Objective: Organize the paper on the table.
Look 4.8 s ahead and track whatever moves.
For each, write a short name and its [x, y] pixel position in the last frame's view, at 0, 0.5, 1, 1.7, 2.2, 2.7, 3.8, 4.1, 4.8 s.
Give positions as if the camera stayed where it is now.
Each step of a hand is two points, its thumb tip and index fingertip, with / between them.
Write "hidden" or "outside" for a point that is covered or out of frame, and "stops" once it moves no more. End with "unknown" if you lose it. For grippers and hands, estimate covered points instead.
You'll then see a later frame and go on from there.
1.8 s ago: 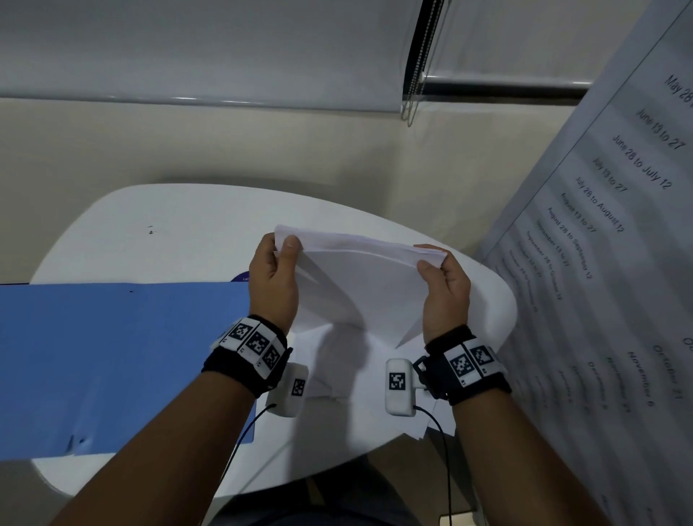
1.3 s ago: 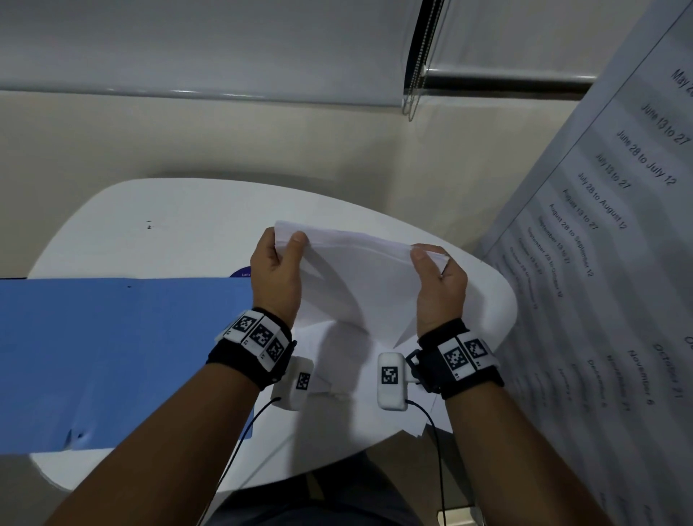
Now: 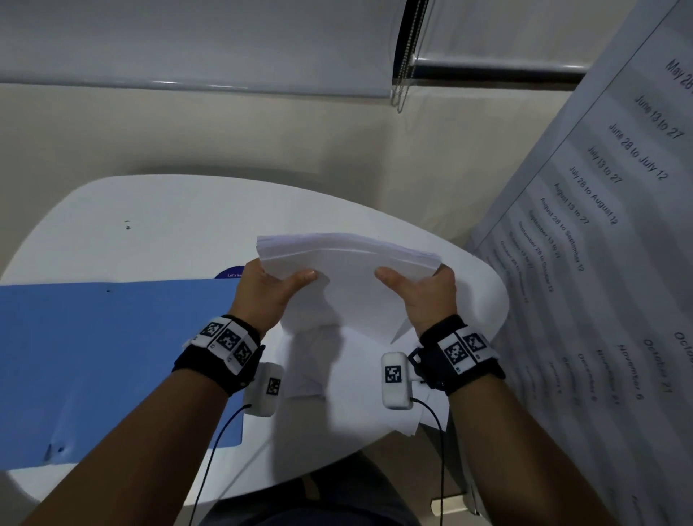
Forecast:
stack of white paper: [348, 284] [316, 272] [268, 314] [233, 287] [253, 297] [284, 299] [317, 329] [318, 302] [338, 286]
loose white paper sheets: hidden hidden [392, 318] [392, 318] [386, 330] [431, 239] hidden hidden hidden
left hand: [314, 272]/[306, 253] [284, 271]/[279, 262] [233, 322]/[230, 322] [193, 304]/[198, 298] [215, 310]/[215, 308] [246, 309]/[249, 305] [280, 331]/[270, 325] [274, 313]/[274, 288] [284, 262]/[278, 242]
right hand: [377, 274]/[390, 263] [362, 291]/[366, 280] [359, 329]/[367, 341] [407, 340]/[444, 338] [416, 314]/[420, 316] [482, 218]/[498, 242] [348, 319]/[371, 304] [346, 304]/[359, 286] [378, 274]/[390, 266]

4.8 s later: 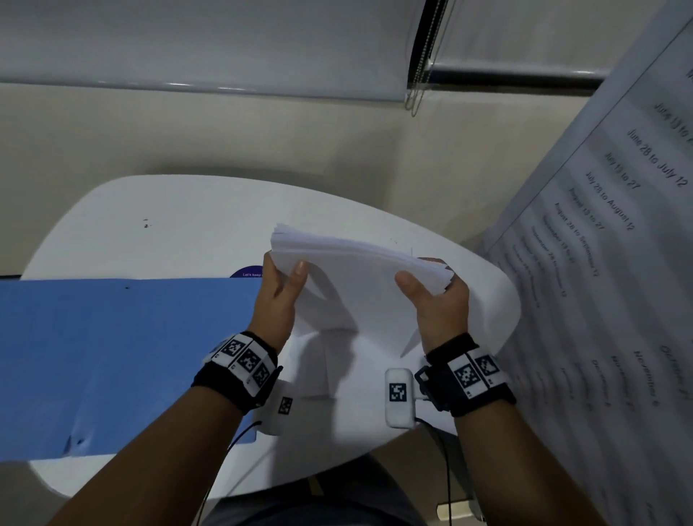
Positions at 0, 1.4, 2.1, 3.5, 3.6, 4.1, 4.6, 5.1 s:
stack of white paper: [357, 286] [357, 287] [352, 282] [276, 306] [277, 304] [276, 303] [268, 304] [271, 303]
left hand: [305, 262]/[299, 241] [290, 237]/[301, 247] [297, 241]/[296, 242] [247, 304]/[242, 302] [246, 303]/[243, 302] [245, 301]/[242, 300] [237, 304]/[234, 302] [242, 304]/[236, 299]
right hand: [396, 276]/[409, 267] [389, 283]/[401, 272] [407, 273]/[405, 266] [396, 340]/[426, 325] [399, 339]/[416, 330] [402, 348]/[428, 322] [377, 350]/[406, 338] [381, 346]/[397, 333]

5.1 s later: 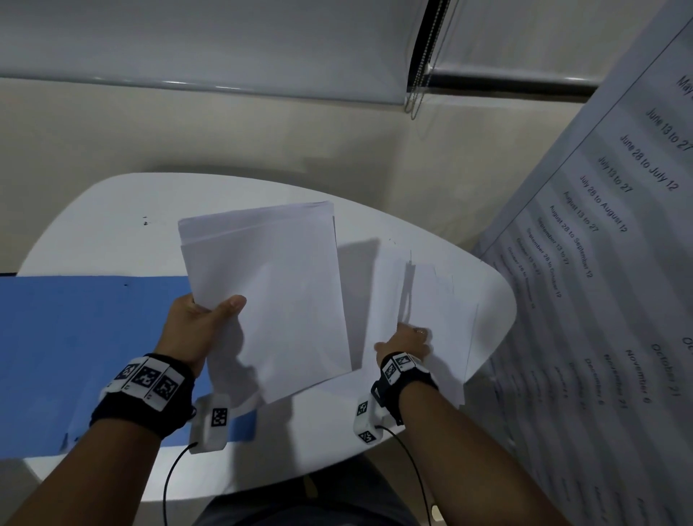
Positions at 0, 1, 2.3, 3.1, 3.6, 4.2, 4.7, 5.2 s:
stack of white paper: [273, 300] [328, 350] [352, 274] [356, 279] [355, 280] [355, 281] [354, 281] [329, 294]
loose white paper sheets: [379, 314] [370, 300] hidden hidden hidden hidden hidden hidden
left hand: [245, 301]/[238, 296] [291, 318]/[289, 330] [300, 272]/[292, 248] [290, 239]/[283, 221] [285, 237]/[283, 226] [318, 255]/[302, 246] [317, 277]/[312, 266] [294, 297]/[291, 295]
right hand: [380, 345]/[396, 332] [418, 317]/[419, 322] [382, 274]/[403, 249] [413, 248]/[417, 236] [415, 254]/[415, 240] [387, 274]/[408, 267] [380, 303]/[395, 298] [362, 303]/[368, 291]

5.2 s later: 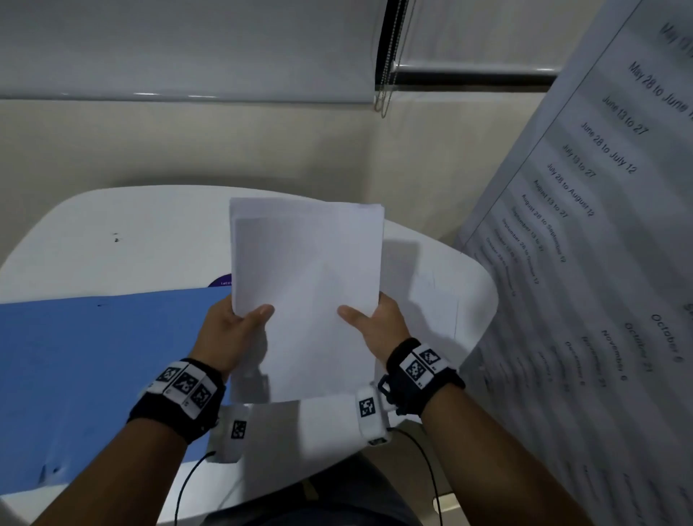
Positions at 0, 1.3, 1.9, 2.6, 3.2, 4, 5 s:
stack of white paper: [306, 299] [263, 316] [259, 315] [255, 312] [318, 351] [310, 287] [322, 284]
loose white paper sheets: [409, 314] [409, 314] [380, 335] [397, 246] [310, 354] hidden hidden
left hand: [270, 306]/[268, 304] [229, 327]/[226, 327] [228, 325]/[221, 328] [218, 320]/[217, 320] [254, 335]/[254, 352] [260, 301]/[253, 283] [245, 248]/[249, 245]
right hand: [340, 305]/[346, 293] [392, 348]/[425, 313] [385, 346]/[423, 326] [452, 245]/[464, 254] [378, 340]/[381, 331] [345, 286]/[353, 272] [380, 257]/[383, 242]

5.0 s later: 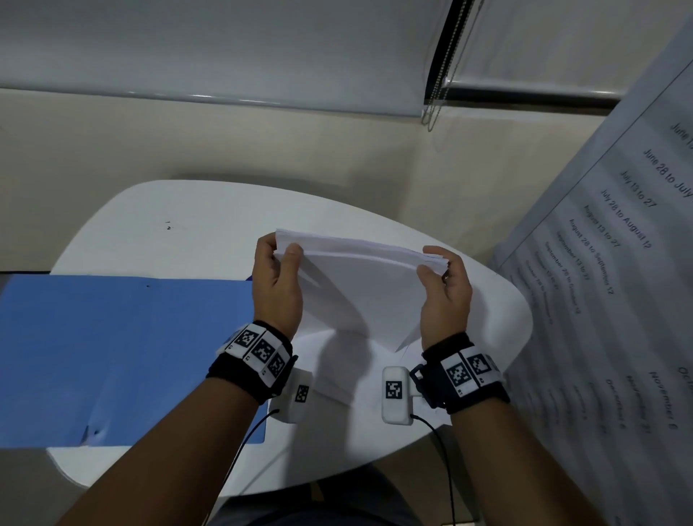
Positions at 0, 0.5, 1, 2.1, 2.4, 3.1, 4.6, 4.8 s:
stack of white paper: [360, 287] [354, 286] [355, 289] [274, 314] [279, 300] [278, 297] [336, 333] [338, 316]
left hand: [292, 245]/[294, 243] [294, 245]/[304, 252] [315, 275]/[315, 263] [239, 310]/[235, 314] [239, 297]/[241, 298] [242, 294]/[241, 299] [299, 328]/[294, 320] [296, 319]/[293, 300]
right hand: [420, 267]/[424, 253] [386, 277]/[401, 271] [381, 295]/[395, 290] [365, 346]/[416, 336] [379, 344]/[391, 342] [429, 342]/[428, 334] [364, 336]/[382, 322] [362, 320]/[383, 290]

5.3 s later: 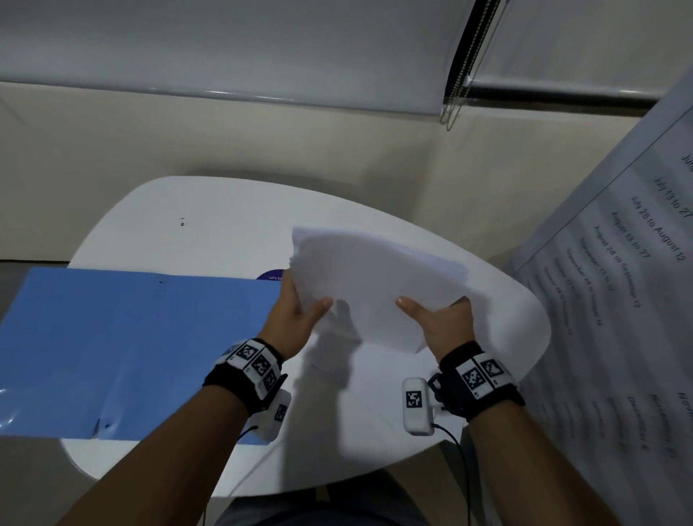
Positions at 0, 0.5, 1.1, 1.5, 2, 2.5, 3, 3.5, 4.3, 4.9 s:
stack of white paper: [374, 289] [375, 288] [377, 288] [377, 290] [375, 291] [369, 286] [282, 311] [269, 304] [277, 298] [339, 328]
loose white paper sheets: [435, 312] [435, 312] [435, 312] [435, 312] [435, 312] [435, 312] [435, 312] [435, 312] [402, 325] [479, 249]
left hand: [332, 297]/[310, 263] [313, 238]/[316, 240] [313, 242]/[309, 230] [341, 262]/[329, 246] [345, 275]/[330, 251] [331, 285]/[324, 275] [250, 307]/[246, 312] [236, 303]/[232, 308] [244, 298]/[241, 302] [316, 313]/[307, 321]
right hand: [398, 301]/[409, 284] [425, 270]/[433, 259] [435, 274]/[441, 257] [408, 283]/[428, 277] [406, 287]/[425, 279] [400, 287]/[409, 276] [397, 352]/[456, 355] [407, 352]/[456, 359] [439, 334]/[448, 337] [510, 276]/[520, 271]

